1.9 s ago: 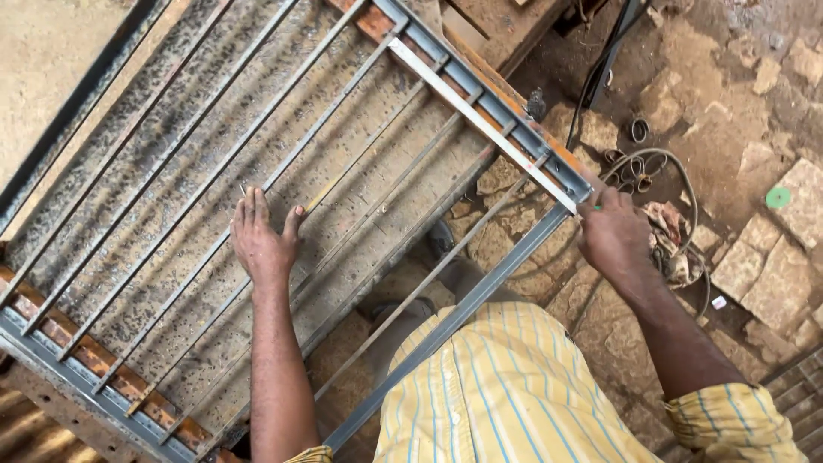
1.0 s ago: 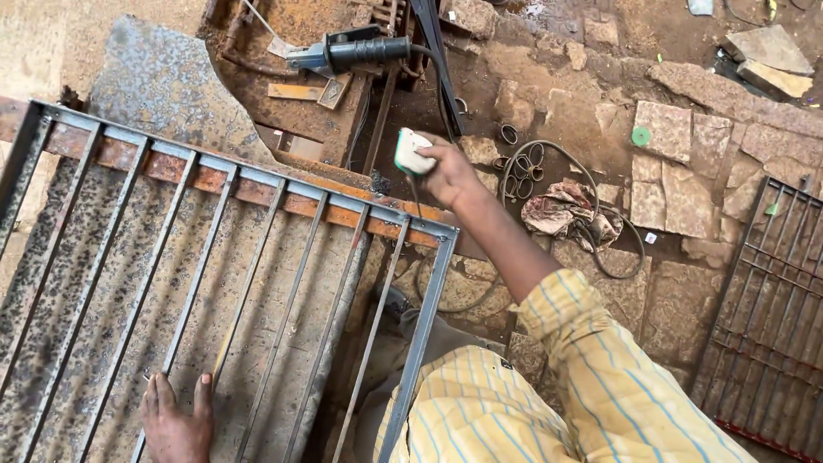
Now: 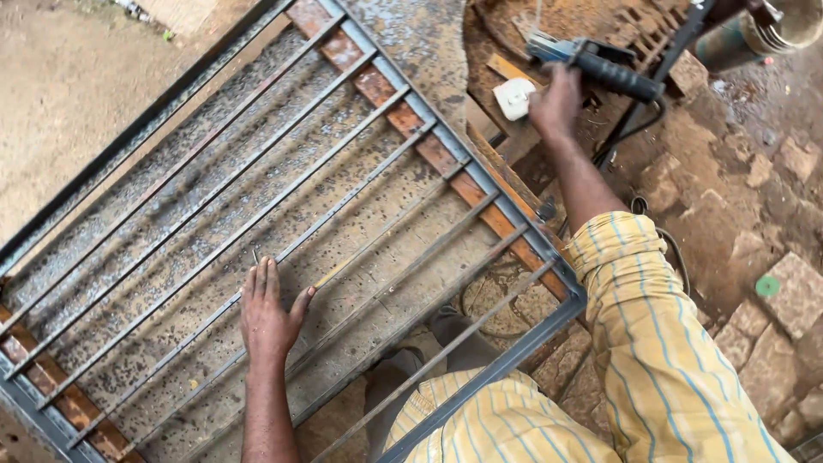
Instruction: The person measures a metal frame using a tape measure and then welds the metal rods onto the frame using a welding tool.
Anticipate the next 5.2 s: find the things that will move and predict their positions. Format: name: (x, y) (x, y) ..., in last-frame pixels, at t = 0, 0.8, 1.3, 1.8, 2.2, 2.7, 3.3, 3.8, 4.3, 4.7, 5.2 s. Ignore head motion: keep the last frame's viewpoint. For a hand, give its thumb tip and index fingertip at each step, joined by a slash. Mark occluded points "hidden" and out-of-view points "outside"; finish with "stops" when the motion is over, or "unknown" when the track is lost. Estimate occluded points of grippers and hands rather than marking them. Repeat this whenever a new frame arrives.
blue and black welding electrode holder: (589, 62) (630, 54) (687, 167) (596, 271) (574, 280) (536, 273) (537, 263) (536, 263) (533, 267) stops
left hand: (315, 292)/(267, 260) (315, 289)/(268, 261) (314, 288)/(267, 260) (312, 286)/(266, 261) (311, 287)/(269, 260) (315, 285)/(269, 257) (315, 285)/(268, 258) (313, 283)/(268, 258) (310, 282)/(269, 258) (307, 284)/(269, 258) (261, 313)/(223, 293)
right hand: (535, 94)/(545, 70) (616, 83)/(641, 39) (698, 153)/(696, 140) (571, 309)/(595, 279) (555, 320)/(575, 286) (519, 314)/(543, 262) (520, 303)/(550, 255) (522, 303)/(550, 251) (519, 305)/(546, 247) stops

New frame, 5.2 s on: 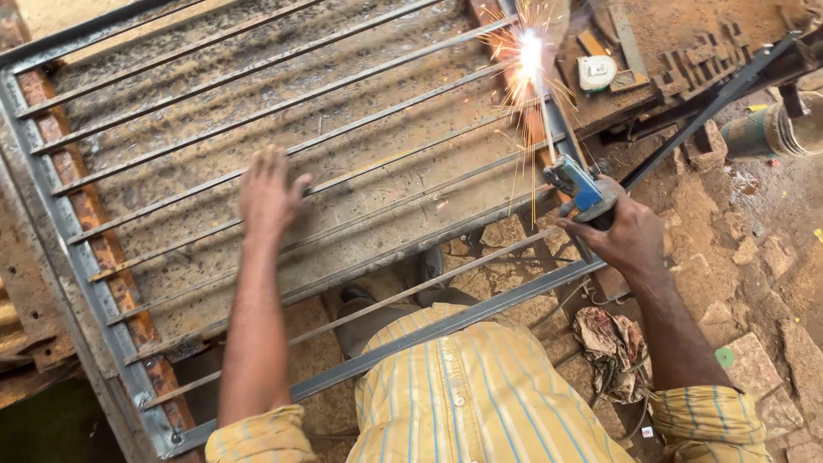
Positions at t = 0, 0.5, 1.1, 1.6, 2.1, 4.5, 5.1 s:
blue and black welding electrode holder: (585, 195) (578, 197) (596, 292) (365, 328) (246, 314) hidden (195, 292)
left hand: (311, 175)/(279, 147) (215, 216)/(179, 200) (213, 216)/(170, 192) (226, 207)/(188, 187) (226, 209)/(187, 192) (224, 232)/(189, 211) (238, 218)/(191, 191)
right hand: (562, 228)/(600, 179) (556, 229)/(598, 178) (551, 318)/(577, 300) (384, 342)/(348, 288) (229, 315)/(242, 297) unknown

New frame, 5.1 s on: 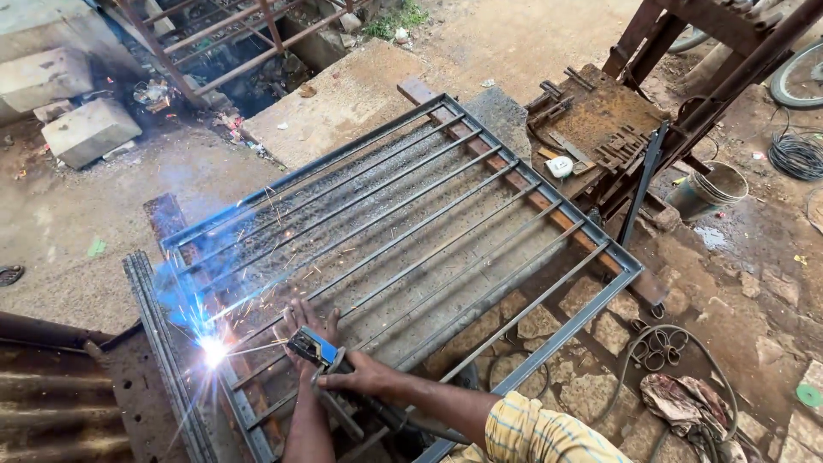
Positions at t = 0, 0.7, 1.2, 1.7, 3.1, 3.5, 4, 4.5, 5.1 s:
blue and black welding electrode holder: (328, 358) (535, 333) (657, 331) (640, 309) (586, 348) (597, 333) (602, 335) (674, 341) (778, 311)
left hand: (338, 311)/(299, 298) (336, 307)/(298, 295) (388, 291)/(358, 282) (655, 333)/(635, 331) (549, 293)/(562, 286) (551, 276)/(565, 274) (552, 274)/(570, 260) (530, 288)/(535, 261) (459, 316)/(452, 295)
right hand: (321, 383)/(325, 369) (573, 303)/(517, 309) (695, 310)/(640, 309) (661, 285)/(603, 290) (583, 378)/(582, 362) (592, 369)/(592, 358) (592, 365)/(591, 349) (707, 345)/(663, 330) (751, 302)/(762, 292)

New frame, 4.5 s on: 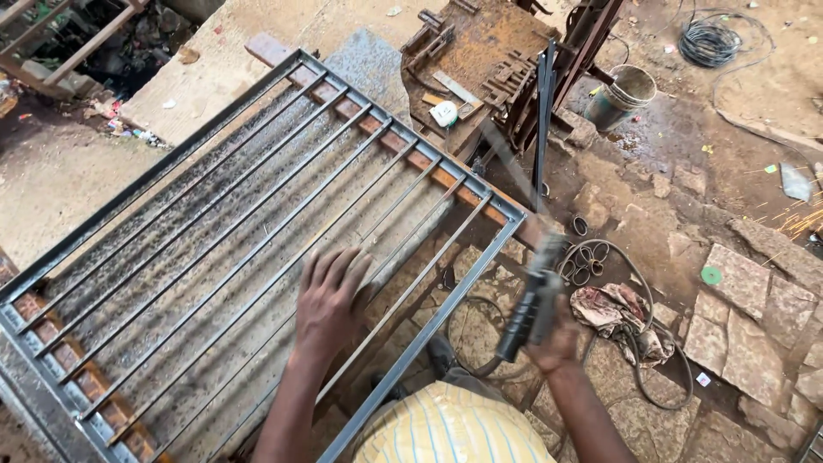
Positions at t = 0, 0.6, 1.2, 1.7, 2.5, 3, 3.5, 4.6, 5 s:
white and green tape measure: (444, 113) (444, 113) (444, 113) (444, 113) (460, 103) (412, 230) (337, 383) (271, 415) (247, 435)
blue and black welding electrode holder: (535, 298) (625, 251) (531, 43) (493, 69) (498, 80) (498, 80) (498, 80) hidden hidden
left hand: (370, 287)/(368, 257) (315, 324)/(304, 303) (368, 292)/(355, 271) (389, 271)/(372, 259) (403, 232)/(390, 217) (385, 282)/(375, 272) (316, 411)/(329, 406) (268, 442)/(278, 438) (248, 460)/(232, 461)
right hand: (564, 298)/(534, 282) (603, 244)/(618, 229) (552, 78)/(547, 45) (498, 94)/(503, 67) (454, 112)/(461, 95) (409, 231)/(401, 212) (344, 403)/(324, 385) (285, 428)/(255, 433) (258, 444)/(226, 460)

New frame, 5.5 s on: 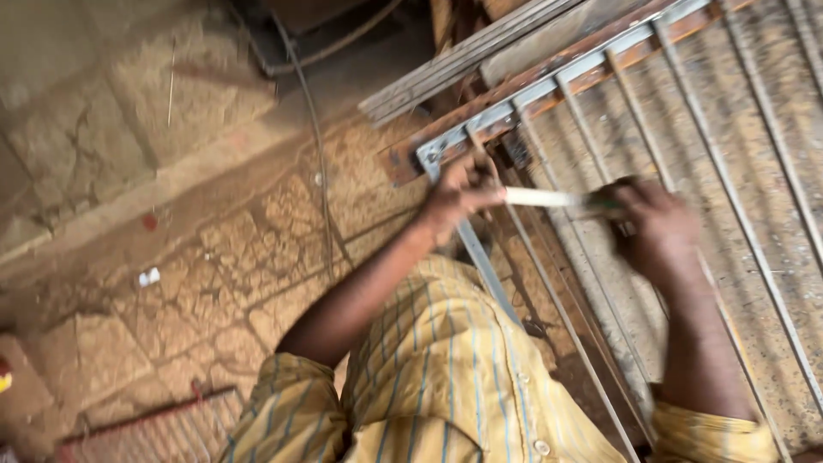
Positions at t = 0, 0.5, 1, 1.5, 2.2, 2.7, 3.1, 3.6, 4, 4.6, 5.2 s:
white and green tape measure: (607, 203) (755, 60) (706, 49) (727, 36) (707, 35) outside outside (769, 28) (717, 44) (709, 47) (708, 43)
left hand: (501, 195)/(495, 172) (480, 116)/(475, 102) (515, 83)/(532, 85) (514, 102)/(526, 103) (552, 78)/(570, 76) (544, 82)/(560, 87) (558, 80)/(561, 79) (552, 95)/(560, 89) (567, 87)/(570, 82) (581, 84)/(574, 78) (583, 84)/(575, 78)
right hand: (609, 211)/(596, 202) (736, 81)/(718, 75) (701, 66)/(679, 63) (719, 54)/(697, 56) (711, 44)/(689, 46) outside/(809, 8) outside/(810, 13) (779, 18)/(751, 18) (725, 53)/(694, 52) (718, 62)/(690, 58) (719, 60)/(689, 54)

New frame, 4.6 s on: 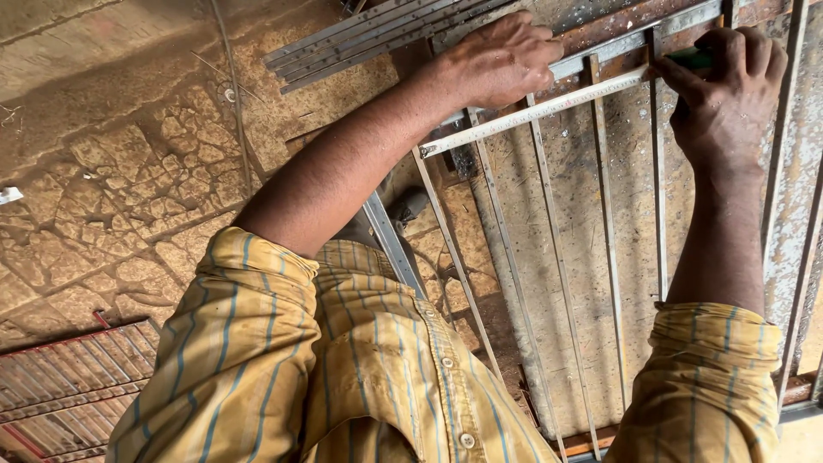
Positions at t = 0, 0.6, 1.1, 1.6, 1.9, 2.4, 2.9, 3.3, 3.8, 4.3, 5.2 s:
white and green tape measure: (692, 59) (692, 53) (696, 55) (698, 50) (700, 51) (784, 28) (772, 30) (775, 29) (703, 54) (762, 155) (405, 187)
left hand: (545, 82)/(539, 70) (548, 83)/(540, 69) (467, 83)/(474, 87) (491, 107)/(491, 82) (492, 107)/(493, 81) (484, 113)/(483, 90) (483, 111)/(476, 94) (489, 106)/(491, 83) (492, 102)/(485, 81) (450, 112)/(483, 102) (584, 37)/(587, 49)
right hand: (695, 86)/(668, 74) (697, 82)/(670, 68) (710, 75)/(675, 67) (700, 71)/(677, 62) (708, 69)/(679, 60) (766, 48)/(737, 54) (760, 50)/(735, 53) (753, 55)/(727, 54) (712, 75)/(680, 67) (722, 158)/(738, 141) (413, 174)/(422, 168)

